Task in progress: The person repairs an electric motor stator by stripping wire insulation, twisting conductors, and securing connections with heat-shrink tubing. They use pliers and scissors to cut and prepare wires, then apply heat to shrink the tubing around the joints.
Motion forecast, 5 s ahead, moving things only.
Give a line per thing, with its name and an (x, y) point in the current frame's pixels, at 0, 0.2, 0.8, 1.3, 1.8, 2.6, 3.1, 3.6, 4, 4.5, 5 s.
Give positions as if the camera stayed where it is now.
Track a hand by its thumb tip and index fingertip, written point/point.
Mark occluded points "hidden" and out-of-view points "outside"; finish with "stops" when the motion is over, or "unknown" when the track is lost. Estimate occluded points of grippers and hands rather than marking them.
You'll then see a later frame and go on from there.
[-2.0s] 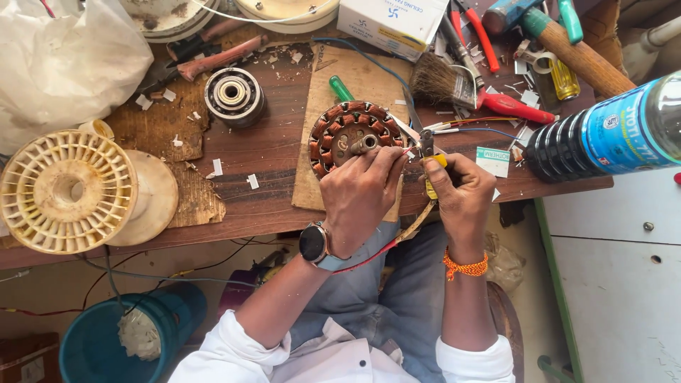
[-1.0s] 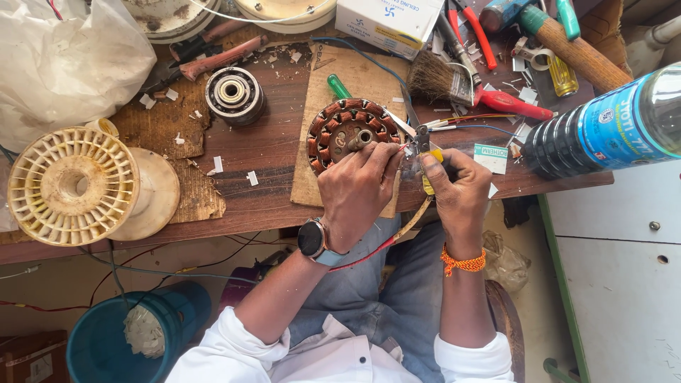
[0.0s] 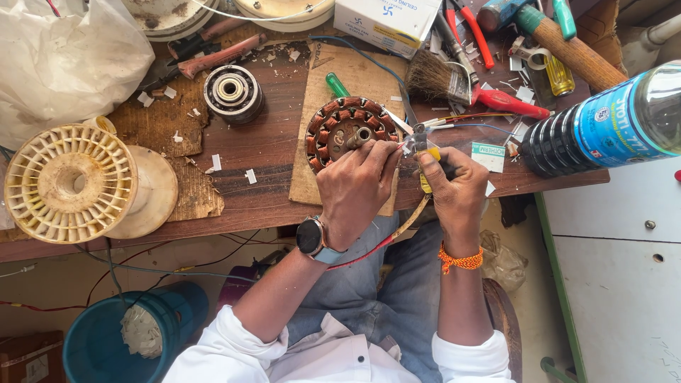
yellow-handled soldering tool with red cable: (427, 165) (427, 164) (429, 164) (429, 164) (430, 163) (446, 157) (448, 148) (437, 149) (431, 161) (422, 173) (419, 170)
left hand: (400, 155)/(393, 148) (399, 154)/(392, 148) (402, 152)/(394, 148) (404, 152)/(394, 147) (404, 151)/(395, 146) (403, 150)/(395, 125) (378, 159)/(371, 131) (373, 165)/(379, 151) (380, 161)/(380, 150) (384, 166)/(383, 152) (389, 159)/(384, 148)
right hand: (422, 155)/(420, 155) (422, 155)/(420, 155) (424, 154)/(423, 155) (423, 154)/(422, 154) (425, 152)/(424, 154) (444, 145)/(437, 150) (446, 136)/(440, 138) (437, 137)/(429, 141) (427, 148)/(423, 149) (419, 164)/(415, 169) (415, 158)/(412, 168)

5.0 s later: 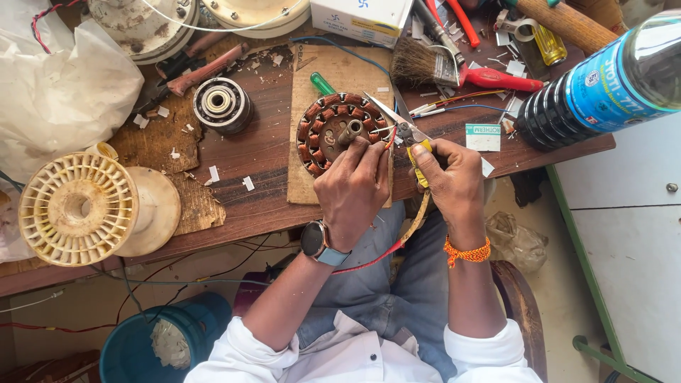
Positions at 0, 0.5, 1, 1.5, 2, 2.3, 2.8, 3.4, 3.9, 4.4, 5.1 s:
left hand: (387, 151)/(380, 141) (387, 152)/(381, 141) (388, 150)/(382, 140) (388, 151)/(381, 140) (389, 149)/(382, 138) (390, 148)/(383, 138) (391, 150)/(384, 139) (387, 151)/(377, 124) (382, 158)/(371, 148) (381, 159)/(374, 153) (385, 157)/(374, 153)
right hand: (414, 147)/(412, 157) (414, 148)/(412, 154) (414, 145)/(412, 155) (415, 146)/(412, 153) (416, 143)/(412, 152) (417, 143)/(414, 152) (417, 143)/(414, 150) (422, 135)/(416, 143) (417, 144)/(416, 150) (416, 150)/(415, 154) (417, 151)/(416, 155)

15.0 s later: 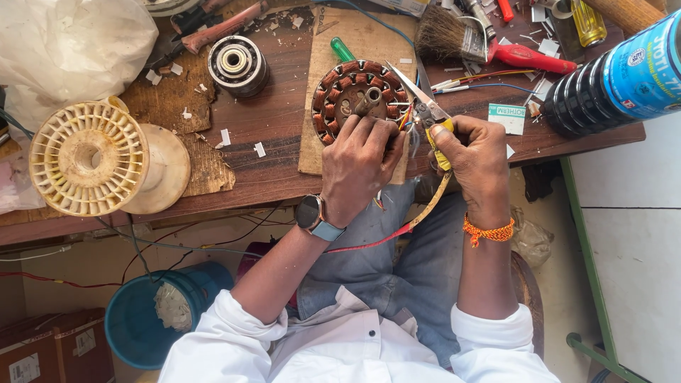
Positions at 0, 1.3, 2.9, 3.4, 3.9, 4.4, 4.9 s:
yellow-handled soldering tool with red cable: (441, 137) (453, 131) (417, 119) stops
left hand: (403, 137)/(392, 130) (404, 136)/(393, 130) outside outside (328, 369)/(337, 380) (335, 178)/(345, 163) (376, 145)/(376, 131)
right hand: (433, 129)/(430, 137) (448, 116)/(442, 127) unknown

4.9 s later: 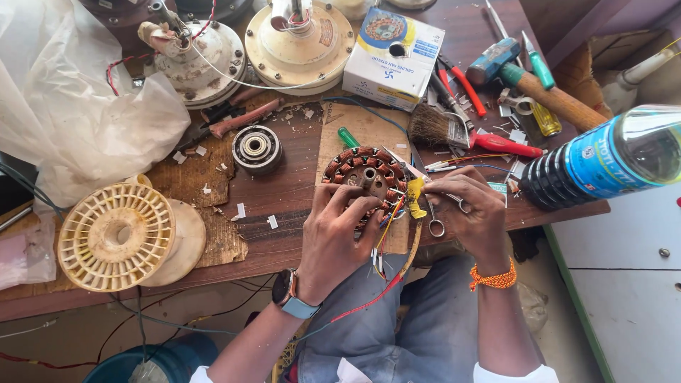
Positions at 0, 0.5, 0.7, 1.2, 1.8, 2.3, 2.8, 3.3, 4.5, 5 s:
left hand: (375, 215)/(375, 203) (371, 226)/(375, 211) (372, 230)/(379, 211) (372, 231)/(379, 211) (378, 228)/(384, 209) (378, 227)/(385, 207) (377, 228)/(384, 209) (380, 227)/(387, 206) (390, 238)/(376, 230) (367, 235)/(360, 230)
right hand: (429, 196)/(429, 183) (403, 215)/(406, 197) (404, 218)/(405, 201) (409, 213)/(412, 206) (426, 211)/(429, 194) (414, 204)/(413, 190) (414, 201)/(412, 189) (438, 214)/(432, 211) (435, 196)/(427, 195) (438, 194)/(428, 194)

